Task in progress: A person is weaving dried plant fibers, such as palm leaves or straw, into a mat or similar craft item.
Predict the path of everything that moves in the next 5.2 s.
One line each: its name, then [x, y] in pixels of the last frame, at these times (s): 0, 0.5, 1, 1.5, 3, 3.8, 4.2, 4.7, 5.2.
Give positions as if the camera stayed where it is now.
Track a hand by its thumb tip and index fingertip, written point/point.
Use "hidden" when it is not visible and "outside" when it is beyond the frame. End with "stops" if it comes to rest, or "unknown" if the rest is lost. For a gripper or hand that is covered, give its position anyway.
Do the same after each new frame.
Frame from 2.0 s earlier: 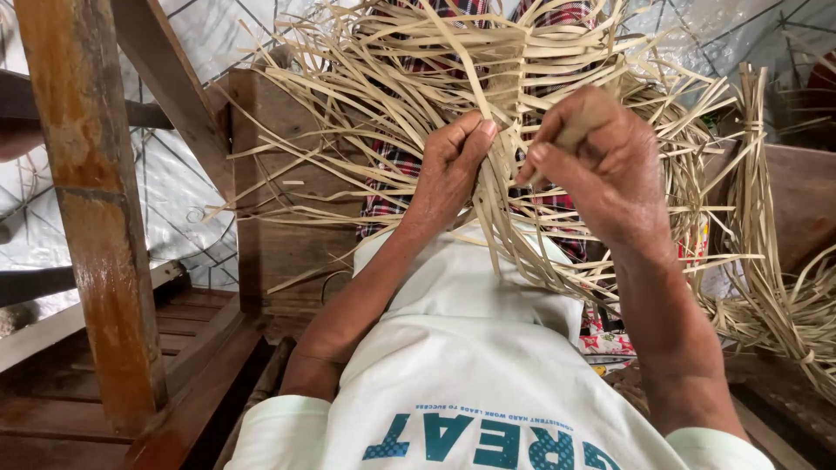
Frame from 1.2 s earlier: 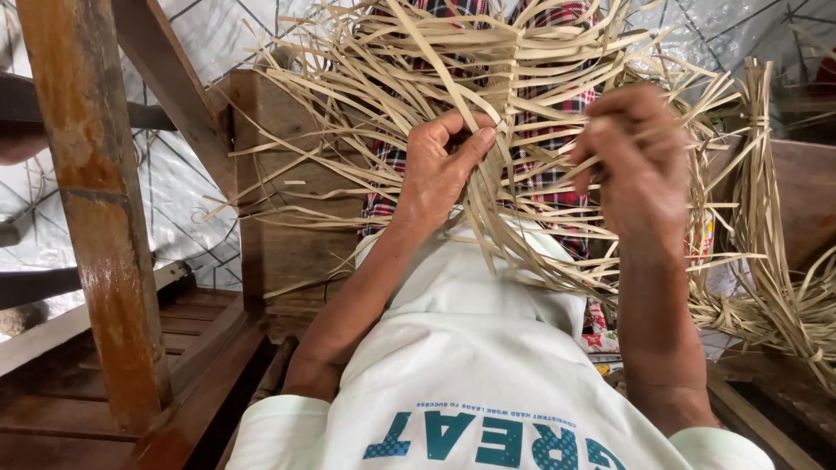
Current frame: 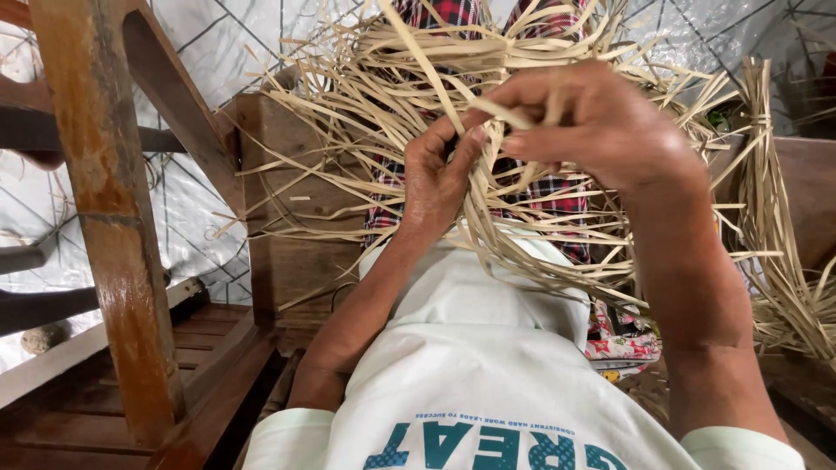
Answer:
partly woven palm-leaf mat: [494, 141] [489, 135] [491, 132] [495, 131] [505, 113] [472, 119] [485, 116] [492, 123] [492, 122]
left hand: [483, 138]/[489, 120] [482, 137]/[490, 134] [480, 135]/[485, 127] [484, 134]/[486, 133] [508, 117]/[501, 118] [453, 7]/[456, 23] outside [475, 115]/[475, 135] [459, 124]/[472, 130]
right hand: [513, 154]/[481, 118] [481, 107]/[476, 96] [489, 104]/[497, 96] [544, 127]/[552, 124] [743, 277]/[741, 192] [451, 213]/[495, 133] [459, 212]/[507, 130] [462, 206]/[508, 125] [461, 203]/[509, 123]

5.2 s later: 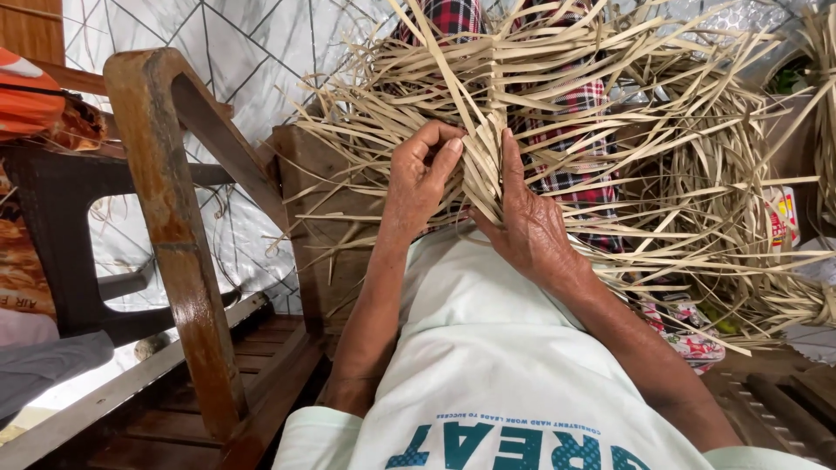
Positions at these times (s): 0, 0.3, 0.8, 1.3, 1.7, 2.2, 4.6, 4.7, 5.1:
left hand: [454, 138]/[469, 142] [459, 139]/[464, 142] [454, 150]/[458, 153] [450, 131]/[452, 148] [462, 137]/[458, 169] [475, 127]/[474, 142] [481, 127]/[482, 134] [476, 130]/[463, 151] [478, 132]/[479, 131]

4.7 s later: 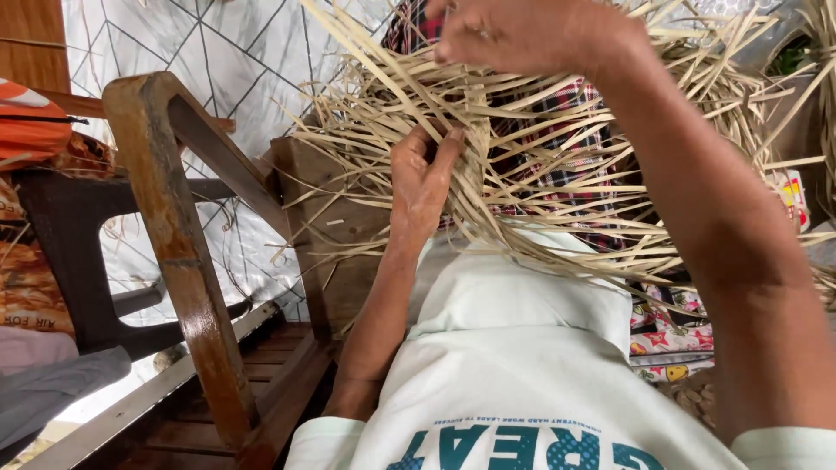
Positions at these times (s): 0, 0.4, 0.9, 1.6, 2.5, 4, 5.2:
partly woven palm-leaf mat: [475, 133] [475, 135] [477, 134] [479, 129] [482, 128] [463, 127] [461, 124]
left hand: [458, 135]/[447, 157] [461, 137]/[463, 136] [468, 132]/[461, 141] [468, 122]/[467, 132] [461, 121]/[469, 118] [431, 134]/[440, 126] [442, 128]/[440, 121]
right hand: [445, 58]/[448, 73] [469, 108]/[457, 111] [459, 109]/[448, 103] [498, 129]/[497, 122] [528, 171]/[513, 160] [454, 220]/[483, 130] [466, 197]/[489, 131]

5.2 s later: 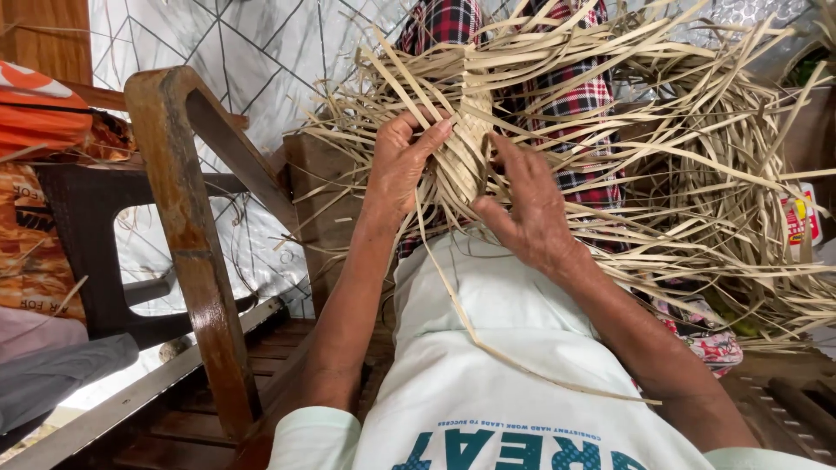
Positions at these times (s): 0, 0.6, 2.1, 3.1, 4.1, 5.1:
partly woven palm-leaf mat: [472, 124] [473, 126] [468, 137] [461, 144] [464, 151] [451, 164]
left hand: [452, 128]/[450, 121] [453, 129]/[452, 122] [339, 163]/[344, 169] [421, 158]/[430, 175] [426, 166]/[435, 169] [439, 174]/[442, 176]
right hand: [473, 196]/[498, 133] [482, 172]/[493, 149] [463, 194]/[484, 140] [463, 197]/[488, 140] [465, 197]/[496, 154] [428, 148]/[433, 133]

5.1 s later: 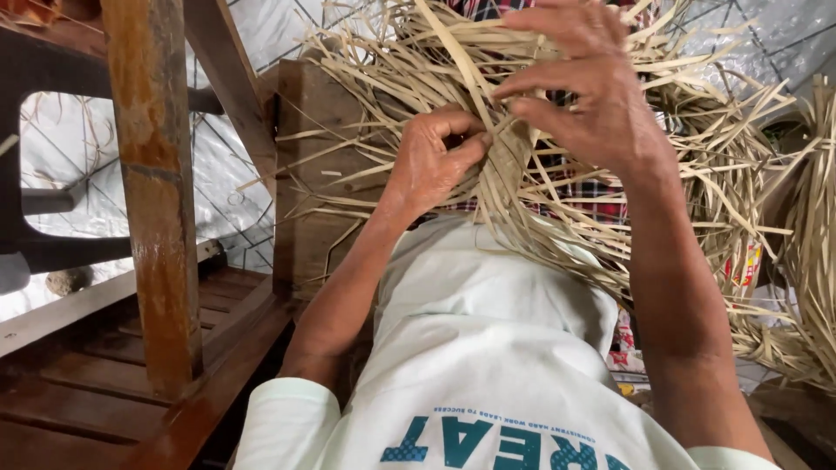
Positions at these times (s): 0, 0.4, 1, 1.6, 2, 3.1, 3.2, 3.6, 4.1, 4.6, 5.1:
partly woven palm-leaf mat: [509, 137] [508, 144] [522, 129] [515, 127] [518, 124] [511, 124] [508, 128] [508, 123] [512, 120] [506, 121] [513, 120]
left hand: [486, 145]/[488, 148] [485, 145]/[480, 151] [488, 141]/[492, 147] [483, 125]/[489, 146] [492, 122]/[495, 143] [487, 132]/[486, 140] [485, 135]/[478, 142] [481, 135]/[491, 131] [480, 114]/[485, 137] [487, 114]/[493, 126] [487, 120]/[499, 121]
right hand: [500, 113]/[504, 98] [481, 128]/[487, 117] [533, 157]/[526, 163] [689, 136]/[684, 148] [530, 164]/[529, 168] [500, 71]/[498, 80] [488, 78]/[481, 77] [507, 94]/[506, 79] [543, 144]/[527, 157] [641, 133]/[650, 118] [530, 159]/[530, 163]

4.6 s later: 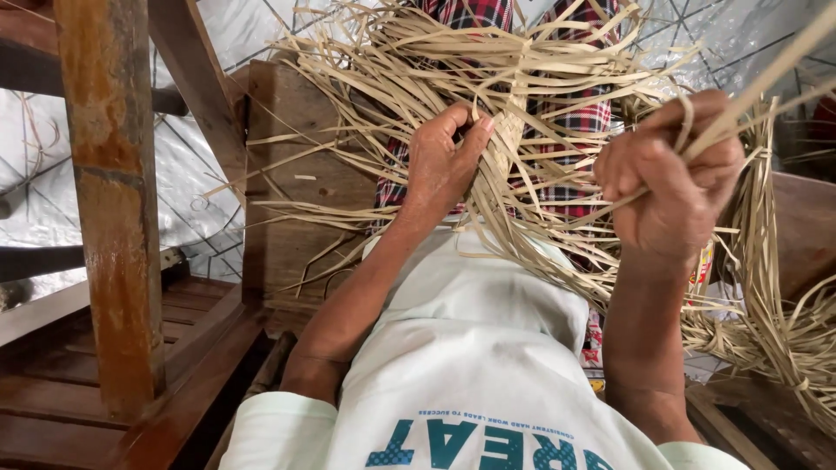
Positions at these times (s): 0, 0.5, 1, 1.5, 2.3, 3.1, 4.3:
left hand: [488, 118]/[491, 129] [486, 123]/[497, 125] [494, 124]/[500, 133] [501, 126]/[499, 134] [493, 127]/[493, 107] [491, 125]/[497, 131] [509, 127]/[503, 117]
right hand: [639, 142]/[647, 128] [526, 163]/[526, 167] [540, 133]/[529, 122] [508, 131]/[502, 97] [524, 102]/[526, 98] [540, 144]/[545, 129] [544, 162]/[530, 139]

